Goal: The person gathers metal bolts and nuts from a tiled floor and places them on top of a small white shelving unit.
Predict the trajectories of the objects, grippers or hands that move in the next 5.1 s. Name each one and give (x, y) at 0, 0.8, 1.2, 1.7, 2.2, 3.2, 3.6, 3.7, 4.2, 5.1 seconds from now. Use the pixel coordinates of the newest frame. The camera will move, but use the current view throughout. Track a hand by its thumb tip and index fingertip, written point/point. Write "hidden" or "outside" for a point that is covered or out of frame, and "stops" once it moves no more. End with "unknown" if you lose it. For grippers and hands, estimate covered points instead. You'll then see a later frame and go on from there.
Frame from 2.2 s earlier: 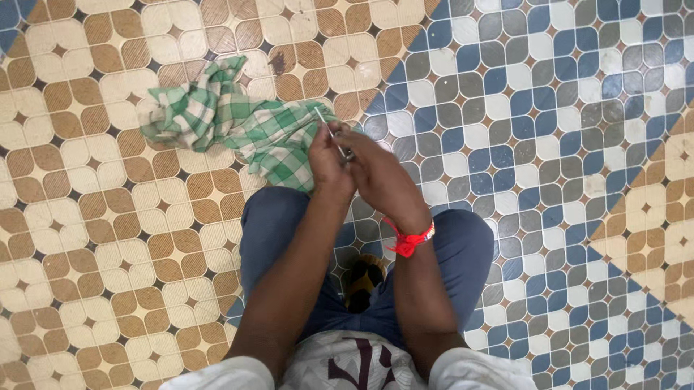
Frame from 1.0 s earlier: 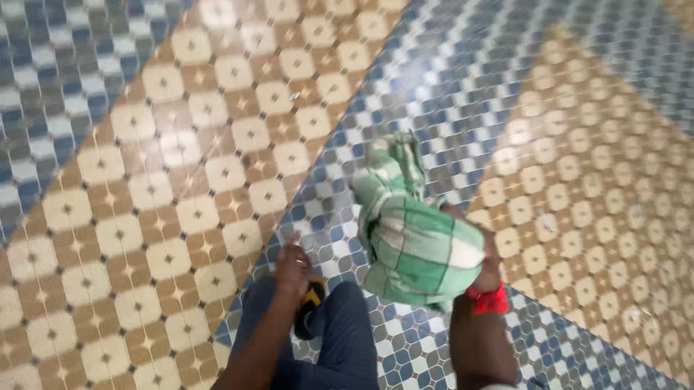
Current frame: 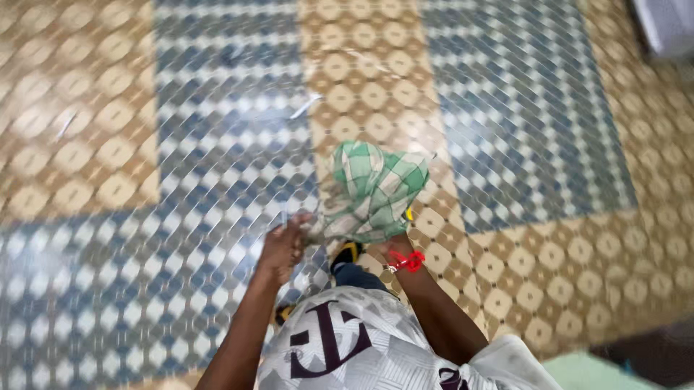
green checkered cloth: (374, 193) (486, 145) (541, 131) (598, 82) (641, 19) outside outside outside stops
bunch of metal sockets with a T-handle bar: (293, 244) (479, 104) (542, 25) outside outside outside outside outside outside outside
left hand: (296, 217)/(311, 222) (484, 109)/(480, 114) (553, 24)/(546, 41) outside outside outside outside outside outside outside
right hand: (366, 220)/(359, 209) (496, 147)/(497, 142) (558, 108)/(560, 111) (629, 63)/(633, 65) outside outside outside outside outside outside

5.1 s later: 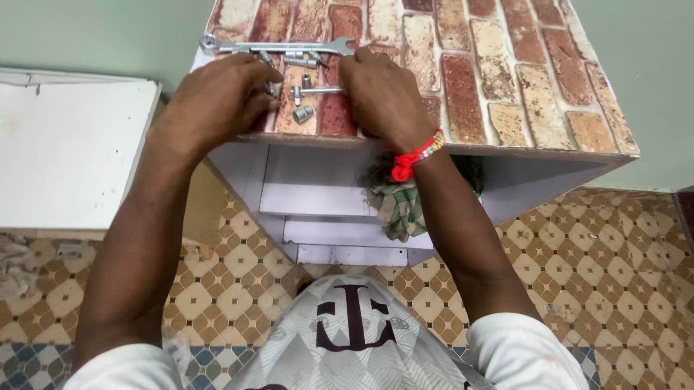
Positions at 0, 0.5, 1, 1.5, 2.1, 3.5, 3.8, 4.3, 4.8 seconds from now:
bunch of metal sockets with a T-handle bar: (304, 93) (304, 71) (288, 69) (288, 64) hidden hidden hidden hidden hidden
left hand: (275, 105)/(274, 82) (297, 106)/(290, 83) (274, 100)/(273, 88) (339, 197)/(341, 198) (387, 306)/(392, 298) outside outside outside outside
right hand: (358, 83)/(357, 77) (358, 73)/(359, 69) (323, 103)/(317, 91) (370, 242)/(360, 239) (467, 389)/(465, 380) outside outside outside outside

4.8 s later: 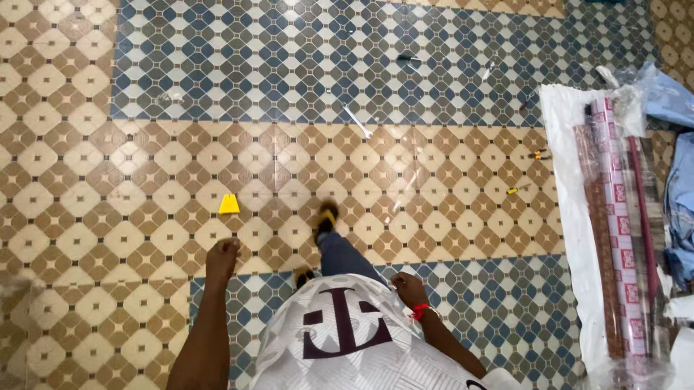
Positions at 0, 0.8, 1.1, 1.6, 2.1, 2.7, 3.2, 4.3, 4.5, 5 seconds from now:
left hand: (240, 239)/(239, 240) (229, 128)/(229, 134) (216, 39)/(218, 47) outside outside (323, 16)/(324, 18) (326, 19)/(326, 22) outside outside outside
right hand: (394, 277)/(390, 277) (365, 74)/(360, 74) (353, 82)/(352, 84) (335, 37)/(333, 38) (334, 37)/(333, 37) (330, 89)/(335, 90) (351, 43)/(354, 38) outside outside outside

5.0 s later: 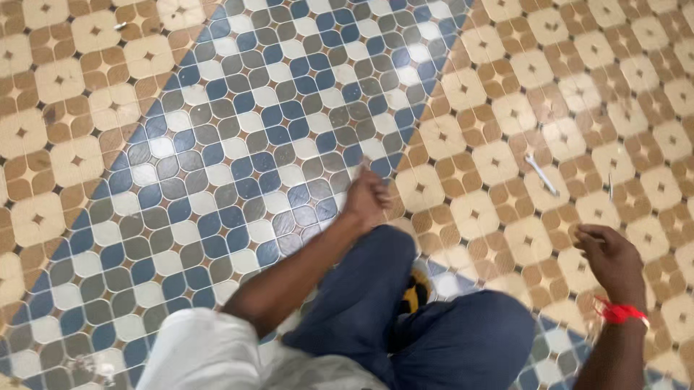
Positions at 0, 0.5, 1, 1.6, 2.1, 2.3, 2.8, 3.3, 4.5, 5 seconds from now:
handful of short metal sockets: (380, 193) hidden hidden outside outside outside outside hidden outside outside
left hand: (370, 170)/(372, 186) (490, 156)/(495, 196) (175, 165)/(205, 201) outside outside outside outside outside outside outside
right hand: (580, 233)/(577, 225) outside (420, 163)/(402, 150) outside outside outside outside outside outside outside

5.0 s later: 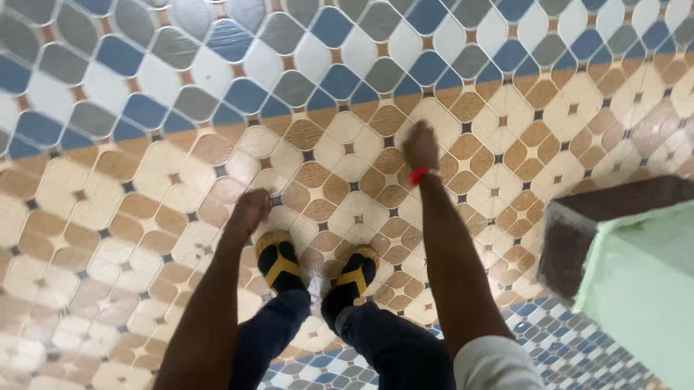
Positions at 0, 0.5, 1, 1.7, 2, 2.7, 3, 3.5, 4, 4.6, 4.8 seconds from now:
handful of short metal sockets: (226, 243) (204, 372) hidden hidden hidden outside outside outside outside outside outside
handful of metal sockets and an extension rod: (364, 215) (248, 339) outside outside outside outside outside outside outside outside outside
left hand: (262, 192)/(264, 207) (189, 365)/(212, 368) outside outside outside outside outside outside outside outside outside
right hand: (413, 137)/(422, 122) (247, 308)/(241, 312) (187, 335)/(192, 331) (184, 358)/(174, 351) outside outside outside outside outside outside outside

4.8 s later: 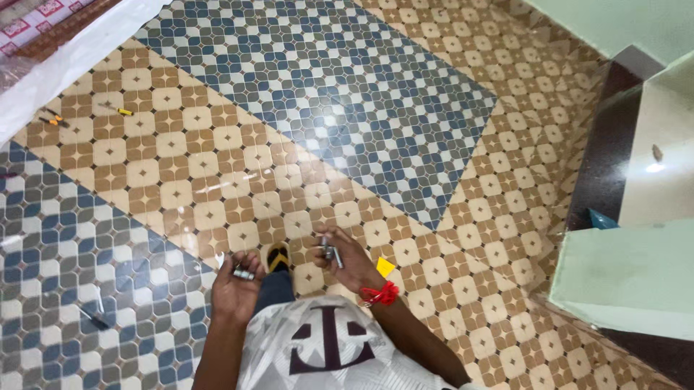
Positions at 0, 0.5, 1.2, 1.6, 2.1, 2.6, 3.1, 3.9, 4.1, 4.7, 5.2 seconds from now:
handful of short metal sockets: (243, 273) (258, 89) outside outside outside outside outside outside outside outside outside
handful of metal sockets and an extension rod: (331, 251) (375, 134) outside outside outside outside outside outside outside outside outside
left hand: (224, 258)/(237, 260) (247, 72)/(256, 80) outside outside outside outside outside outside outside outside outside
right hand: (331, 234)/(320, 230) (383, 121)/(376, 120) outside outside outside outside outside outside outside outside outside

